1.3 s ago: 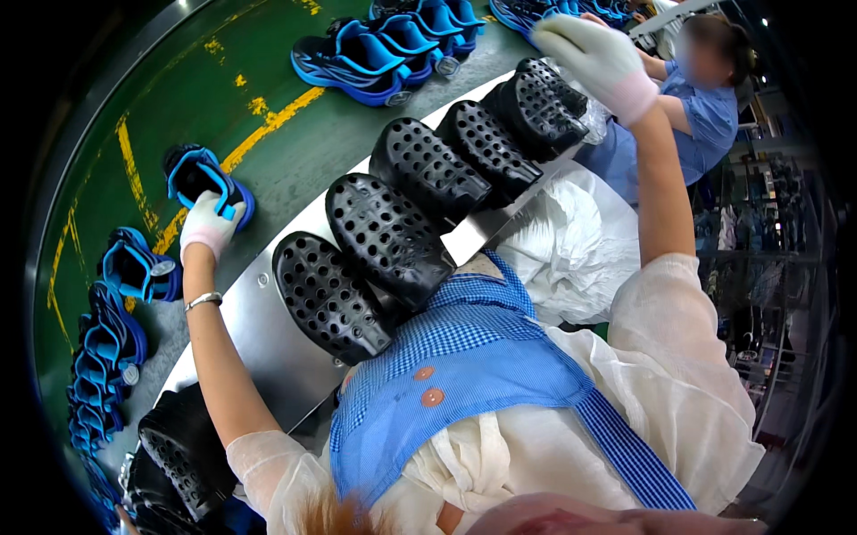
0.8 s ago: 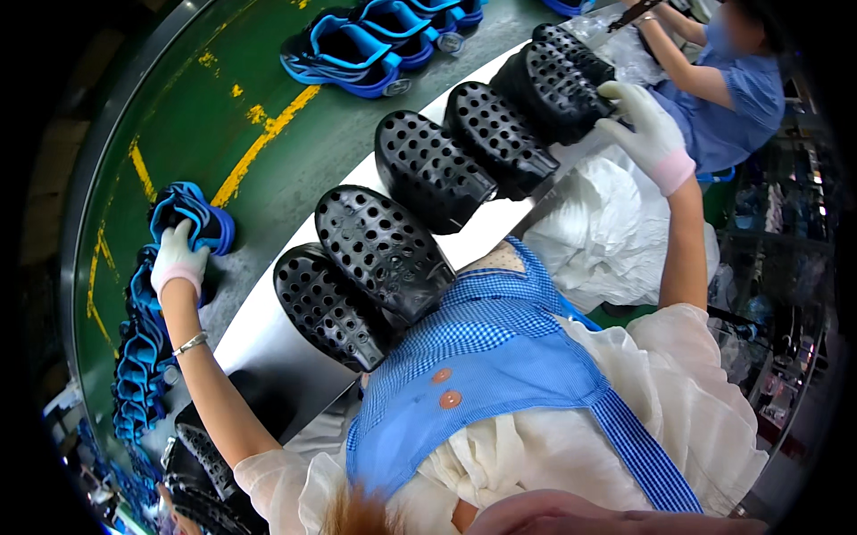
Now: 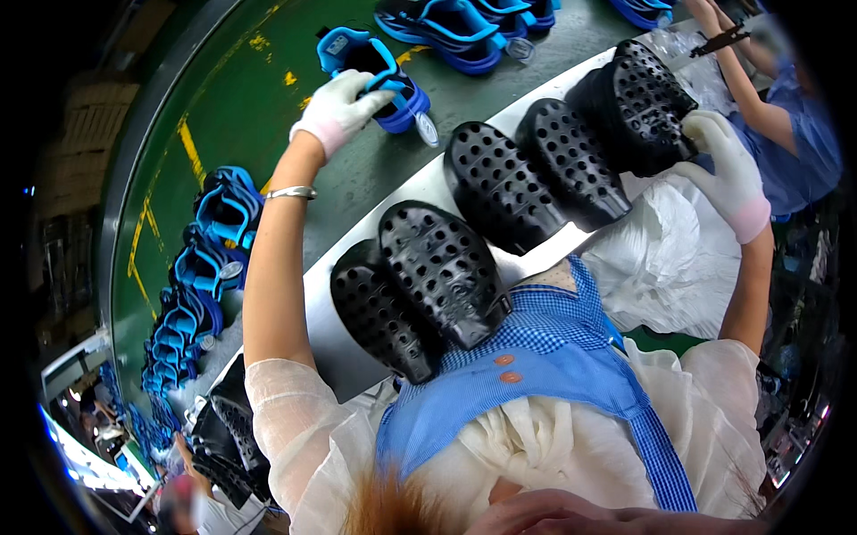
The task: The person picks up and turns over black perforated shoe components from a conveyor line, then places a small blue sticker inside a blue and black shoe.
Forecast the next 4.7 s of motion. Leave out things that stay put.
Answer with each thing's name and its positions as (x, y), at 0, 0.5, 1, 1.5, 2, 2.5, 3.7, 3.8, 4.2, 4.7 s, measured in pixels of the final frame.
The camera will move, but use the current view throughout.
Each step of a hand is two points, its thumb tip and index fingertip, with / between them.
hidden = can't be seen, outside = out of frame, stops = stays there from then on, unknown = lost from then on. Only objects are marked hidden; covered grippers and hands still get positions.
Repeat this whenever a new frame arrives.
blue and black sneaker with tag: (372, 80) (321, 137) (282, 153) (282, 153) (282, 153) (310, 143) (328, 132) (329, 131) (326, 132) (464, 28)
blue and black sneaker with tag: (208, 263) (208, 263) (208, 263) (208, 263) (208, 263) (208, 263) (208, 263) (208, 263) (208, 263) (316, 149)
blue and black sneaker: (442, 29) (442, 29) (442, 29) (442, 29) (442, 29) (442, 29) (444, 35) (440, 35) (370, 92) outside
black perforated shoe insert: (652, 100) (652, 79) (296, 207) (304, 189) (324, 161) (320, 127) hidden hidden hidden hidden
left hand: (392, 96)/(379, 95) (348, 168)/(340, 149) (220, 194)/(264, 144) (231, 185)/(256, 168) (271, 174)/(293, 161) (371, 155)/(363, 145) (381, 158)/(374, 154) (382, 158)/(374, 155) (379, 156)/(368, 155) (317, 174)/(304, 137)
right hand: (687, 166)/(691, 130) (695, 149)/(703, 106) (355, 249)/(323, 206) (325, 210)/(328, 161) (331, 168)/(359, 138) (331, 130)/(343, 116) (470, 65)/(478, 51) (461, 72)/(466, 59) (402, 126)/(390, 100) (740, 99)/(738, 86)

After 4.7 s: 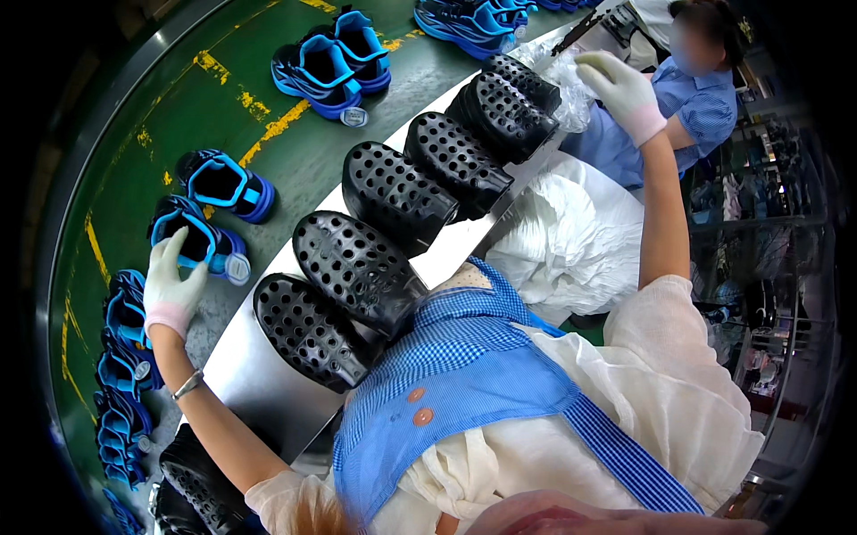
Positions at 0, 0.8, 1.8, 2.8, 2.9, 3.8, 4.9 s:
blue and black sneaker: (228, 185) (223, 190) (188, 204) (199, 198) (201, 196) (209, 192) (335, 74)
blue and black sneaker with tag: (198, 237) (198, 252) (170, 264) stops
black perforated shoe insert: (513, 114) (520, 100) (295, 143) (223, 187) (215, 186) hidden hidden
left hand: (197, 261)/(181, 226) (182, 164)/(175, 180) (221, 184)/(223, 149) (254, 219)/(228, 201) (251, 210)/(231, 196) (260, 206)/(248, 206) (303, 141)/(295, 109)
right hand: (578, 70)/(576, 59) (550, 104)/(550, 80) (366, 160)/(348, 107) (214, 180)/(241, 151) (206, 184)/(231, 158) (209, 203)/(212, 192) (567, 132)/(563, 104)

